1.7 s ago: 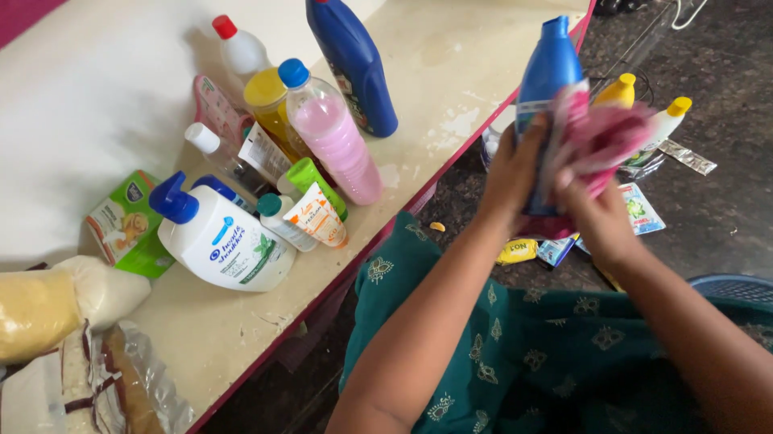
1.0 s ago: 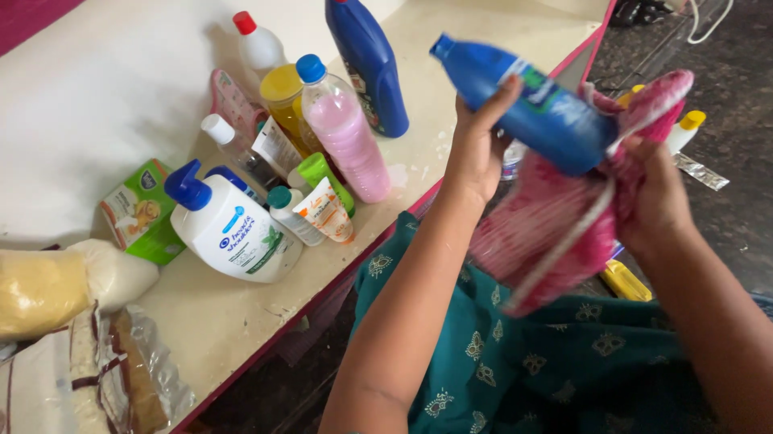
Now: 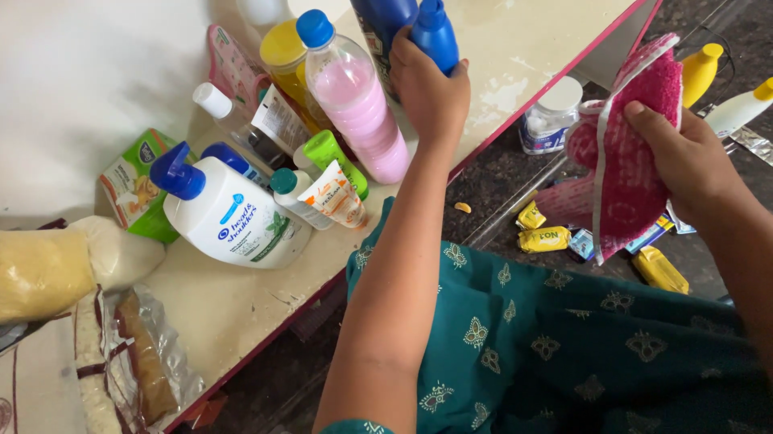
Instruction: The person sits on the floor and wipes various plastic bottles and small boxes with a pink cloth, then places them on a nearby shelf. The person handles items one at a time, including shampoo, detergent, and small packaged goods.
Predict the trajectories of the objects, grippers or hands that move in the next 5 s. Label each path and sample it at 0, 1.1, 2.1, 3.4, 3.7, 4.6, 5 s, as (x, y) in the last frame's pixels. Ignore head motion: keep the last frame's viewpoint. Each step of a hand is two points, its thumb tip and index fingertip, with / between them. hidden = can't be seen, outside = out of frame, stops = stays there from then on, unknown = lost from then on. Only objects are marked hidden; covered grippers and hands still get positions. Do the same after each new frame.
blue coconut oil bottle: (434, 40) (418, 72) stops
pink cloth: (628, 151) (694, 137) (669, 154) (677, 67) outside outside outside
yellow wrapped soap bar: (545, 239) (545, 239) (536, 248) (644, 98) (734, 117) (681, 35) (730, 46)
left hand: (462, 61)/(408, 25) (512, 243)/(505, 220) (530, 270)/(512, 249) (642, 91)/(644, 93) outside/(763, 100) (696, 4)/(700, 23) outside/(764, 21)
right hand: (641, 108)/(626, 117) outside/(744, 84) (649, 165)/(694, 127) (660, 110)/(685, 77) outside/(768, 92) (671, 65)/(704, 36) outside

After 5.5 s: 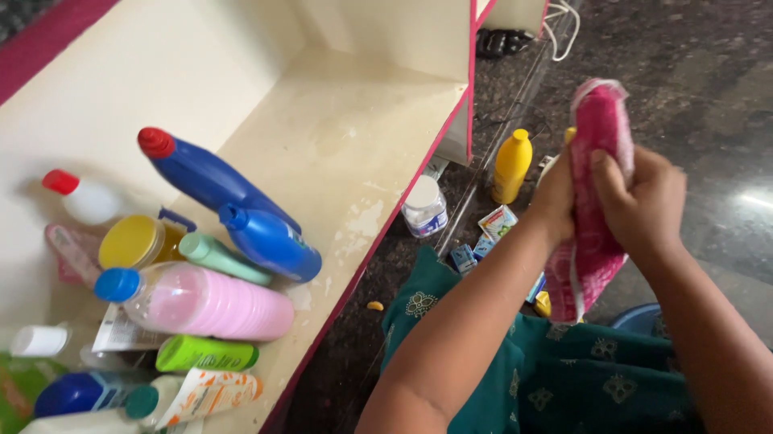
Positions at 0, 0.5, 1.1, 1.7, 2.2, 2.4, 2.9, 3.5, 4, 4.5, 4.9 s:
pink cloth: (594, 193) (545, 146) (549, 154) (515, 133) (575, 125) (586, 127) (574, 148) (583, 173) (521, 142) (527, 118) (580, 118)
yellow wrapped soap bar: hidden hidden (495, 119) (440, 121) (417, 86) (418, 83) stops
yellow wrapped soap bar: (436, 285) (436, 285) (436, 285) (436, 285) (436, 285) (436, 285) (436, 285) (433, 286) (455, 272) (486, 253) (527, 120)
left hand: (572, 136)/(603, 142) (509, 128)/(548, 121) (516, 114)/(500, 94) (434, 116)/(444, 124) (432, 100)/(394, 92) (430, 98)/(394, 90) (460, 108)/(448, 85) (443, 295)/(446, 279) (441, 291)/(438, 276) (494, 266)/(480, 253) (534, 166)/(505, 83)
right hand: (598, 157)/(603, 166) (542, 156)/(566, 158) (531, 135)/(529, 110) (497, 117)/(510, 108) (556, 107)/(572, 94) (564, 108)/(581, 101) (553, 113)/(571, 92) (550, 122)/(556, 117) (524, 154)/(539, 136) (519, 128)/(544, 101) (610, 74)/(570, 81)

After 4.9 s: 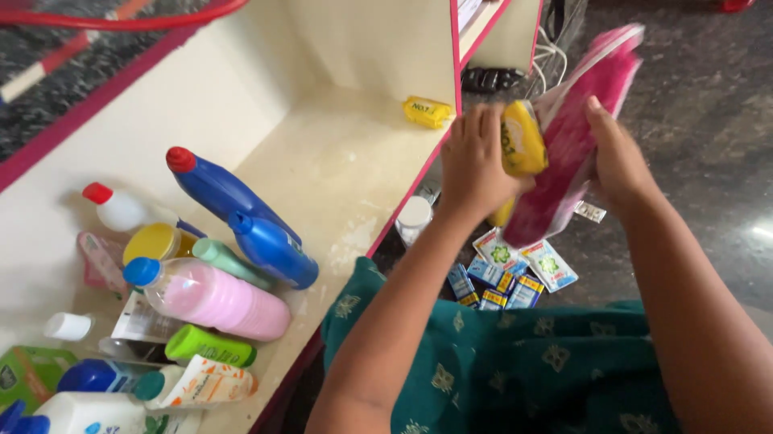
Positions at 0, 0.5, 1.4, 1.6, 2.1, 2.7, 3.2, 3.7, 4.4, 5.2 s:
pink cloth: (574, 139) (511, 157) (544, 118) (548, 114) (531, 129) (544, 153) (543, 125) (532, 140) (501, 142) (577, 126)
yellow wrapped soap bar: (522, 139) (505, 119) (528, 144) (531, 147) (515, 143) (507, 133) (527, 142) (519, 165) (480, 148) (425, 104)
left hand: (532, 182)/(503, 107) (538, 192)/(515, 115) (546, 196)/(525, 111) (563, 204)/(530, 109) (552, 184)/(518, 105) (539, 185)/(502, 100) (548, 183)/(517, 108) (545, 197)/(528, 173) (479, 139)/(496, 137) (430, 99)/(403, 108)
right hand: (597, 100)/(563, 107) (525, 171)/(517, 123) (572, 110)/(529, 111) (567, 109)/(540, 121) (546, 113)/(528, 113) (559, 105)/(541, 112) (571, 97)/(527, 101) (535, 129)/(535, 133) (493, 153)/(494, 140) (581, 119)/(585, 107)

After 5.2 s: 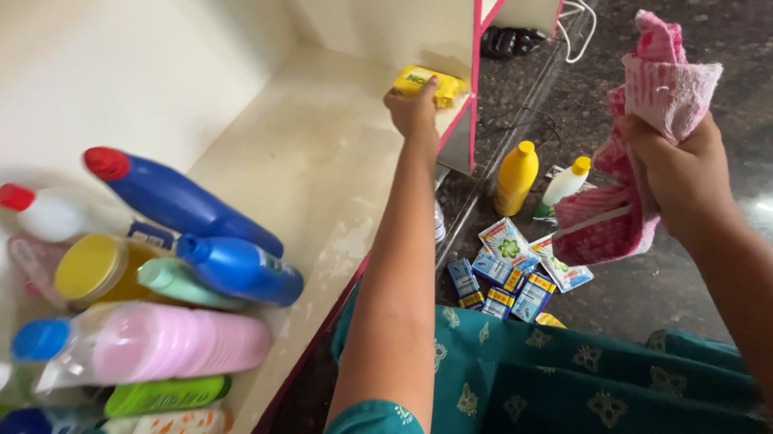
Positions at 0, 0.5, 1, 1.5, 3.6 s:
pink cloth: (640, 145) (615, 168) (604, 283) (605, 291) (605, 291)
yellow wrapped soap bar: (426, 83) (433, 76) (433, 100) hidden hidden
left hand: (433, 77)/(400, 85) (443, 83)/(402, 85) (449, 182)/(432, 126) (410, 181)/(409, 134) (411, 188)/(410, 139)
right hand: (630, 120)/(636, 103) (595, 174)/(617, 154) (624, 294)/(626, 261) (474, 324)/(481, 292) (478, 138)/(478, 129)

